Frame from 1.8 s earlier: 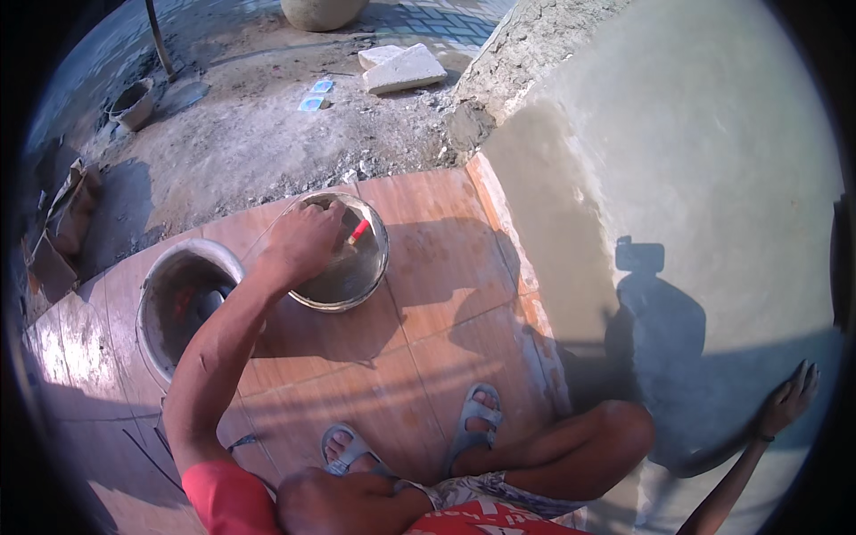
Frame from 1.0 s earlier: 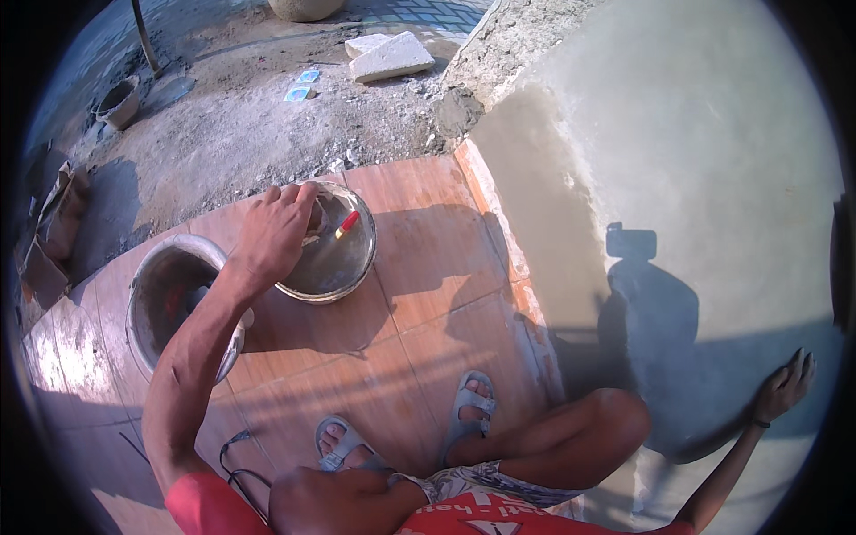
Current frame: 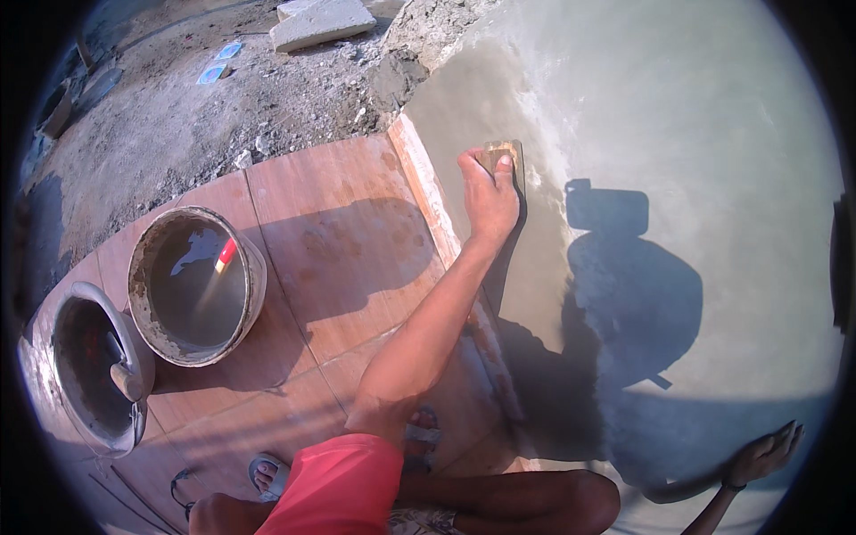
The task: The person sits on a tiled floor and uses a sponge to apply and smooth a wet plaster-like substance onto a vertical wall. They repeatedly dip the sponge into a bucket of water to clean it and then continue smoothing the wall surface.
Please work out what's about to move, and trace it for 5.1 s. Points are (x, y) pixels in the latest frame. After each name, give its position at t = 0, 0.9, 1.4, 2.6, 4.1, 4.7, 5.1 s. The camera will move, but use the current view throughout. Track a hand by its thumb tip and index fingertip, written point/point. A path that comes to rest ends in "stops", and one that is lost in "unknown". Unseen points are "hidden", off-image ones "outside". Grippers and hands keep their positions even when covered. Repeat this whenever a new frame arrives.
small rectangular plastering float with wooden grip: (503, 162) (561, 219) (525, 229) (492, 178) (575, 207) (503, 218) (489, 242)
left hand: (506, 163)/(482, 155) (555, 214)/(526, 201) (539, 223)/(513, 210) (513, 190)/(489, 187) (567, 210)/(542, 194) (523, 226)/(497, 216) (507, 240)/(484, 236)

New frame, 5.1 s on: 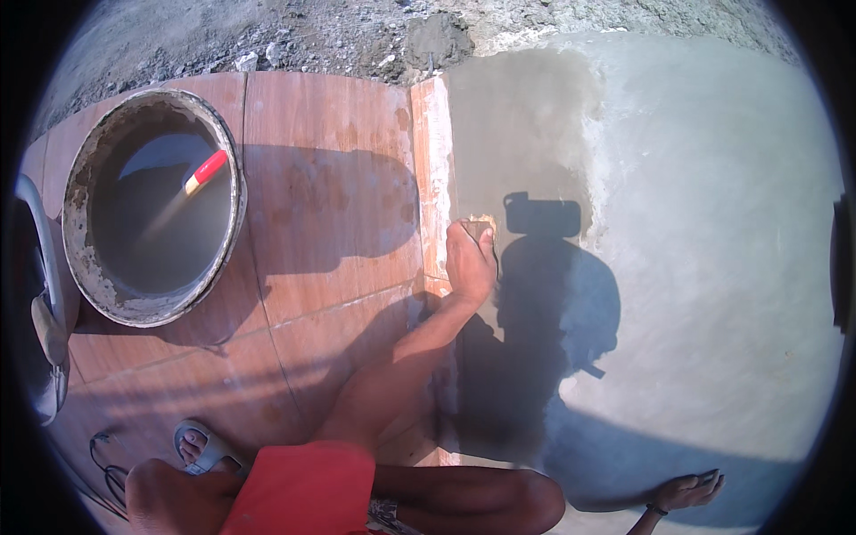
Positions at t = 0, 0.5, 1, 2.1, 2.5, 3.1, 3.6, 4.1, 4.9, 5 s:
small rectangular plastering float with wooden grip: (479, 231) (508, 121) (584, 137) (564, 94) (499, 86) (483, 183) (521, 262) (466, 228) (461, 201) (474, 186)
left hand: (498, 235)/(475, 224) (525, 138)/(500, 127) (568, 126)/(541, 108) (561, 103)/(533, 88) (502, 103)/(478, 98) (491, 186)/(468, 175) (526, 250)/(504, 232) (484, 234)/(461, 225) (474, 210)/(451, 204) (480, 200)/(456, 192)

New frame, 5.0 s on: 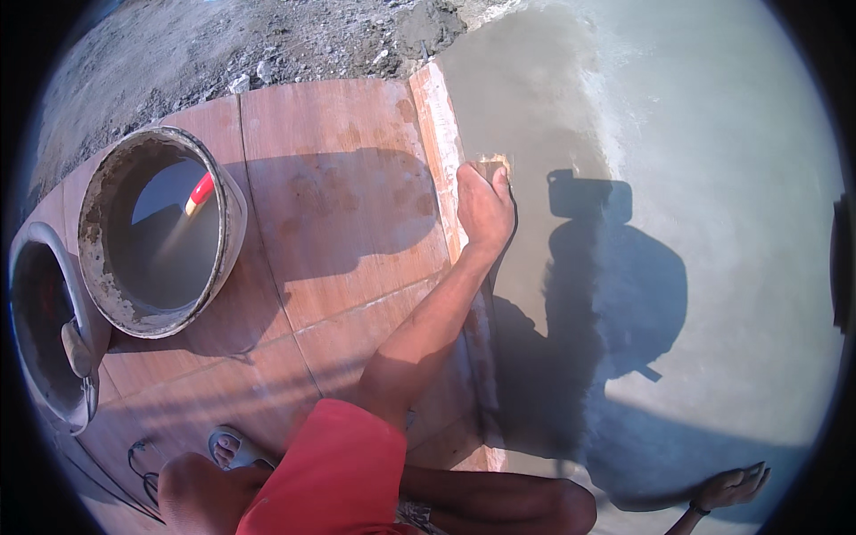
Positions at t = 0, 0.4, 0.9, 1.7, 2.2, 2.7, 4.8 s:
small rectangular plastering float with wooden grip: (492, 171) (509, 138) (494, 152) (501, 82) (502, 37) (585, 30) outside
left hand: (499, 185)/(474, 180) (511, 142)/(484, 136) (498, 138)/(472, 133) (502, 75)/(475, 72) (534, 57)/(502, 45) (590, 41)/(559, 28) outside

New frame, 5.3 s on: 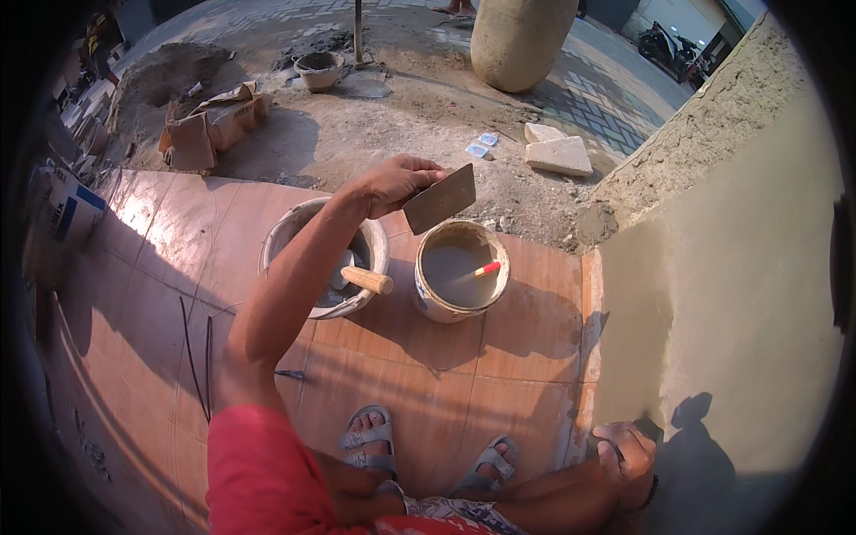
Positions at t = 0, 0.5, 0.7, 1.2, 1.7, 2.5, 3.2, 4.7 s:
small rectangular plastering float with wooden grip: (440, 199) (466, 273) (459, 280) (457, 236) (318, 246) (313, 284) (309, 289) (621, 346)
left hand: (443, 171)/(449, 180) (474, 253)/(473, 243) (467, 261)/(465, 260) (470, 230)/(467, 225) (325, 247)/(327, 238) (315, 281)/(314, 270) (317, 282)/(315, 284) (624, 348)/(624, 333)

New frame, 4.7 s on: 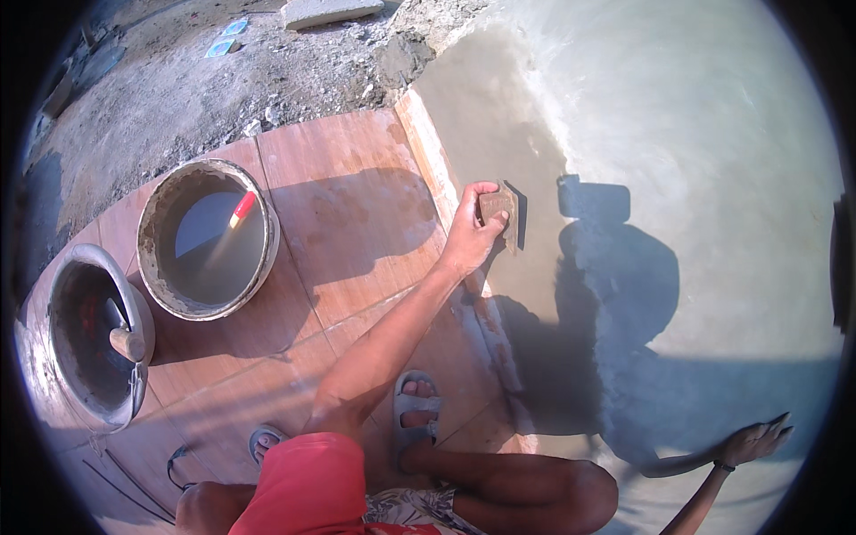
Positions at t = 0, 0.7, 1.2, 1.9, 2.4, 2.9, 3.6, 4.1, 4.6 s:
small rectangular plastering float with wooden grip: (498, 213) (532, 219) (533, 228) (519, 181) (523, 173) (531, 177) (541, 214) (519, 157) (538, 216)
left hand: (503, 215)/(495, 193) (527, 228)/(523, 199) (525, 238)/(522, 209) (520, 199)/(508, 173) (521, 191)/(505, 165) (526, 192)/(514, 164) (535, 225)/(531, 195) (518, 168)/(490, 147) (533, 210)/(510, 191)

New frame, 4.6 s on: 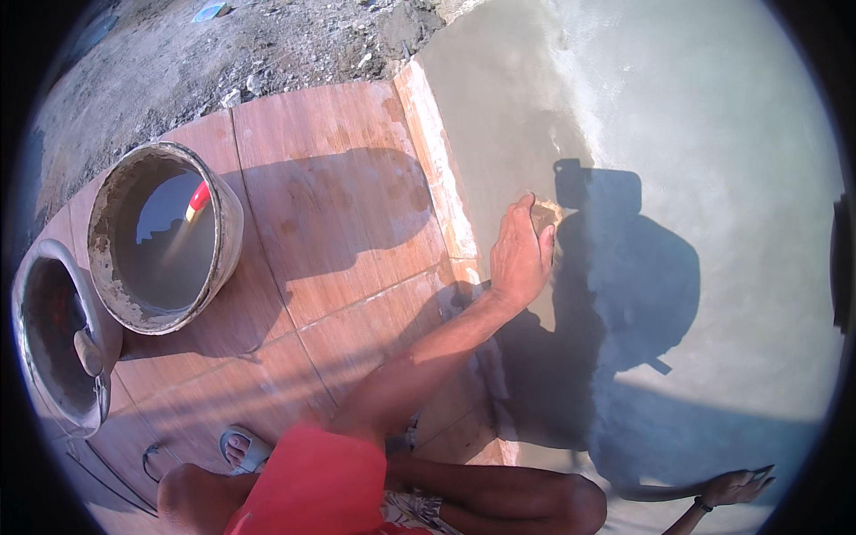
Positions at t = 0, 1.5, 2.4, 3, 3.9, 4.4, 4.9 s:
small rectangular plastering float with wooden grip: (546, 219) (546, 114) (478, 67) (522, 131) (495, 163) (576, 293) (532, 251)
left hand: (542, 212)/(517, 187) (535, 117)/(507, 88) (483, 70)/(456, 64) (525, 147)/(497, 129) (498, 169)/(474, 152) (567, 277)/(551, 251) (555, 268)/(533, 243)

